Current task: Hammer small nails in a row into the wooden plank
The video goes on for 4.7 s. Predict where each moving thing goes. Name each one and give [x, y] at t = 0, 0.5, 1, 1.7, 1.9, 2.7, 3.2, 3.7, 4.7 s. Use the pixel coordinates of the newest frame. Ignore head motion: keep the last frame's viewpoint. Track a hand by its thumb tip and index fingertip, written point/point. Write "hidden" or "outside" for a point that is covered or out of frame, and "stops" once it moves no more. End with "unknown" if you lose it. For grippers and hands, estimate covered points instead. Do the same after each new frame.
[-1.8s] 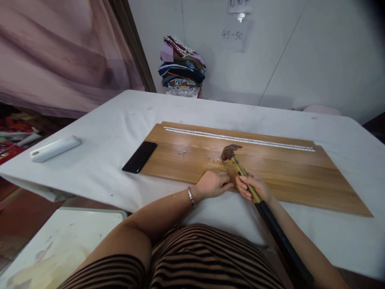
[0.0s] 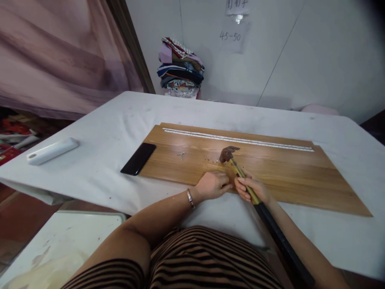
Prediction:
claw hammer with yellow and black handle: [257, 203] [257, 202] [257, 204] [258, 203] [257, 203] [257, 203] [258, 203] [259, 203] [235, 179]
left hand: [232, 187]/[225, 187] [232, 186]/[225, 188] [232, 186]/[225, 187] [232, 187]/[225, 187] [232, 186]/[225, 188] [232, 187]/[225, 188] [232, 187]/[225, 188] [234, 184]/[233, 184] [240, 141]/[237, 154]
right hand: [238, 179]/[237, 177] [238, 179]/[239, 177] [238, 180]/[236, 175] [238, 180]/[238, 177] [238, 179]/[237, 176] [238, 180]/[236, 175] [239, 180]/[238, 177] [240, 178]/[241, 178] [226, 164]/[229, 147]

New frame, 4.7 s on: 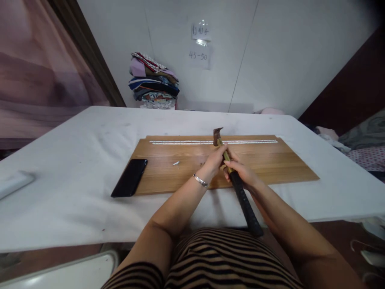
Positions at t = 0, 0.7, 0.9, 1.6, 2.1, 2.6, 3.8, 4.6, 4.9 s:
claw hammer with yellow and black handle: [233, 173] [252, 196] [251, 195] stops
left hand: [230, 142]/[229, 153] [237, 157]/[237, 168] [236, 159]/[236, 169] stops
right hand: [225, 162]/[222, 148] [244, 194]/[240, 176] [242, 193]/[238, 175] [244, 194]/[241, 177] stops

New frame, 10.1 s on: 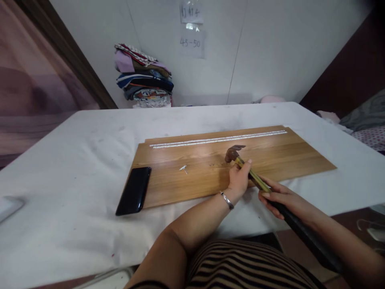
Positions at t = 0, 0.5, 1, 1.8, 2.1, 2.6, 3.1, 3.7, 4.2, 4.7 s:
claw hammer with yellow and black handle: [268, 191] [268, 192] [268, 191] [269, 191] [269, 190] [269, 192] [270, 192] [272, 194] stops
right hand: [262, 194]/[253, 174] [262, 194]/[252, 174] [261, 193]/[252, 174] [262, 193]/[253, 174] [263, 193]/[253, 174] [262, 193]/[253, 174] [263, 193]/[253, 174] [271, 195]/[255, 175] [274, 190]/[257, 177] [277, 173]/[275, 164]

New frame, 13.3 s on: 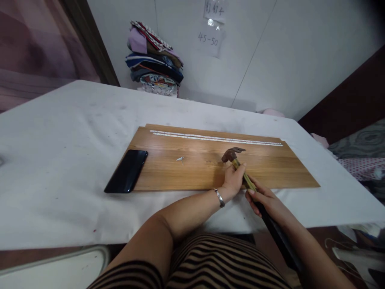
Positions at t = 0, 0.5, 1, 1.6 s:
right hand: [248, 189]/[244, 173] [248, 189]/[244, 173] [248, 189]/[243, 174] [253, 182]/[242, 169]

